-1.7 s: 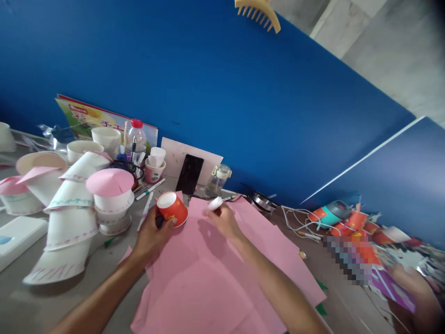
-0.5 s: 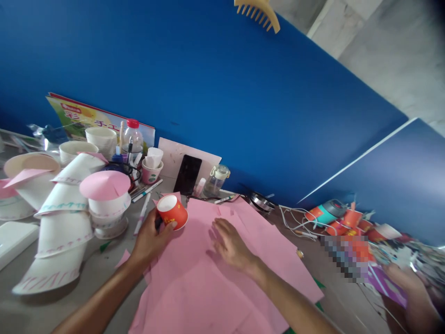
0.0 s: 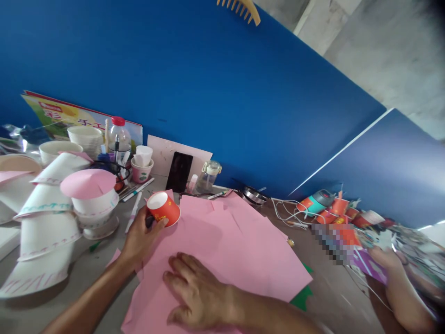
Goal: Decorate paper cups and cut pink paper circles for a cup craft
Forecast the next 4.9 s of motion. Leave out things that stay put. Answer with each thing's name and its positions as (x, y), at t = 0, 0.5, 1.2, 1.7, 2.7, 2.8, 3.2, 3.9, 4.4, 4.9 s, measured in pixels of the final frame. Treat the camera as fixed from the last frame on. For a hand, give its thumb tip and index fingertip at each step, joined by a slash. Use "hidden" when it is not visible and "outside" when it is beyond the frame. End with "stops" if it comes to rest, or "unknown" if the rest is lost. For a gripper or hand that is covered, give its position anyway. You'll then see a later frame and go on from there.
red paper cup: (163, 208) (164, 209) (169, 215) (174, 221) (181, 228) (181, 229) (180, 229) (182, 233) (165, 210) (167, 212)
left hand: (166, 216)/(158, 205) (168, 217)/(160, 206) (170, 223)/(161, 211) (176, 230)/(165, 216) (180, 238)/(171, 219) (181, 238)/(171, 219) (179, 238)/(171, 219) (181, 241)/(174, 222) (169, 218)/(162, 208) (169, 221)/(163, 211)
right hand: (164, 327)/(165, 274) (190, 266)/(188, 247) (192, 240)/(191, 229) (186, 256)/(185, 238) (192, 246)/(189, 237) (192, 246)/(189, 237) (193, 240)/(191, 232) (199, 231)/(197, 226) (182, 264)/(182, 247) (190, 256)/(193, 255)

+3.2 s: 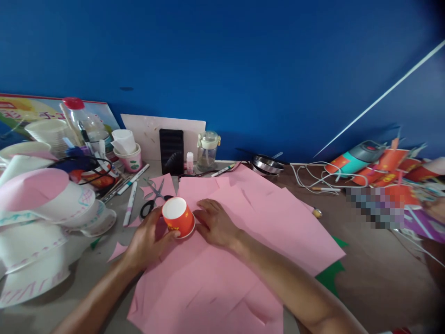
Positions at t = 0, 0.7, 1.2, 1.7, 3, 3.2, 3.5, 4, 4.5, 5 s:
red paper cup: (179, 216) (182, 220) (155, 200) (159, 201) (169, 208) (171, 208) (172, 211) (171, 210) (176, 214) (173, 212)
left hand: (177, 227)/(168, 207) (180, 229)/(172, 210) (160, 208)/(153, 198) (162, 212)/(156, 200) (169, 218)/(161, 206) (169, 218)/(161, 206) (172, 220)/(163, 208) (171, 220)/(163, 209) (175, 223)/(166, 208) (172, 221)/(164, 209)
right hand: (196, 225)/(193, 217) (202, 215)/(199, 210) (185, 252)/(184, 234) (193, 242)/(196, 240) (202, 222)/(201, 214) (199, 223)/(202, 213) (201, 216)/(206, 212) (195, 249)/(196, 221) (206, 254)/(207, 230) (214, 255)/(208, 226)

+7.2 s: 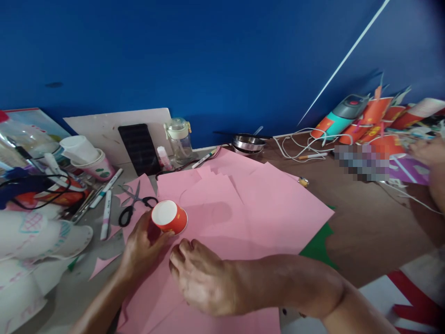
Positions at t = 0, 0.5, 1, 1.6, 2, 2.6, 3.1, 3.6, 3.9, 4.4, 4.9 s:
red paper cup: (170, 217) (170, 217) (172, 219) (174, 221) (172, 221) (170, 222) (168, 225) (167, 227) stops
left hand: (170, 227)/(160, 214) (171, 229)/(161, 215) (171, 230)/(163, 213) (170, 234)/(165, 215) (172, 233)/(164, 216) (173, 232)/(161, 214) (152, 228)/(150, 209) (149, 233)/(156, 222) (154, 231)/(158, 217) stops
right hand: (187, 283)/(187, 272) (187, 284)/(186, 273) (187, 289)/(181, 271) (188, 290)/(179, 264) unknown

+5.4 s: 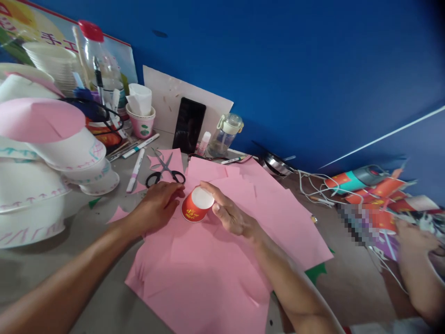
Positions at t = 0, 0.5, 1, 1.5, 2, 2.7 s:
left hand: (178, 198)/(185, 187) (177, 196)/(185, 187) (176, 198)/(184, 188) (175, 197)/(185, 188) (176, 197)/(185, 188) (192, 212)/(205, 199)

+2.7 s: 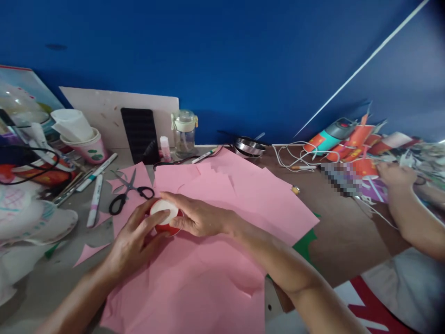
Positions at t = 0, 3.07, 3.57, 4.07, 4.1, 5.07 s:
right hand: (169, 220)/(158, 189) (206, 163)/(186, 173) (203, 164)/(186, 174) (205, 164)/(186, 175) (205, 164)/(186, 175) (200, 174)/(189, 180)

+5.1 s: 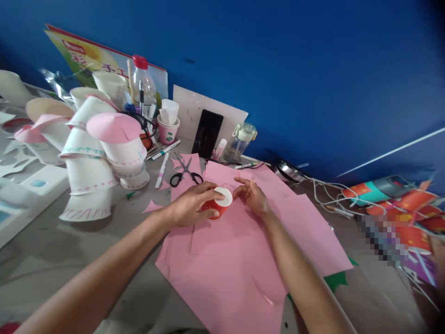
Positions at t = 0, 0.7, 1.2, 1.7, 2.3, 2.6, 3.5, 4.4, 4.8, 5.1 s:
white marker with pink tip: (162, 171) (162, 171) (162, 171) (161, 179) (232, 162) (240, 174) (265, 176) (249, 196) stops
white marker cap: hidden hidden hidden hidden (225, 186) (217, 195) (210, 253) stops
right hand: (251, 177)/(234, 179) (227, 178)/(223, 178) (153, 165)/(155, 162) (138, 161)/(142, 159) (229, 166)/(230, 161) (232, 182)/(235, 178) (263, 171)/(255, 174) (248, 191)/(243, 195) (242, 193)/(239, 197) (244, 192)/(240, 196)

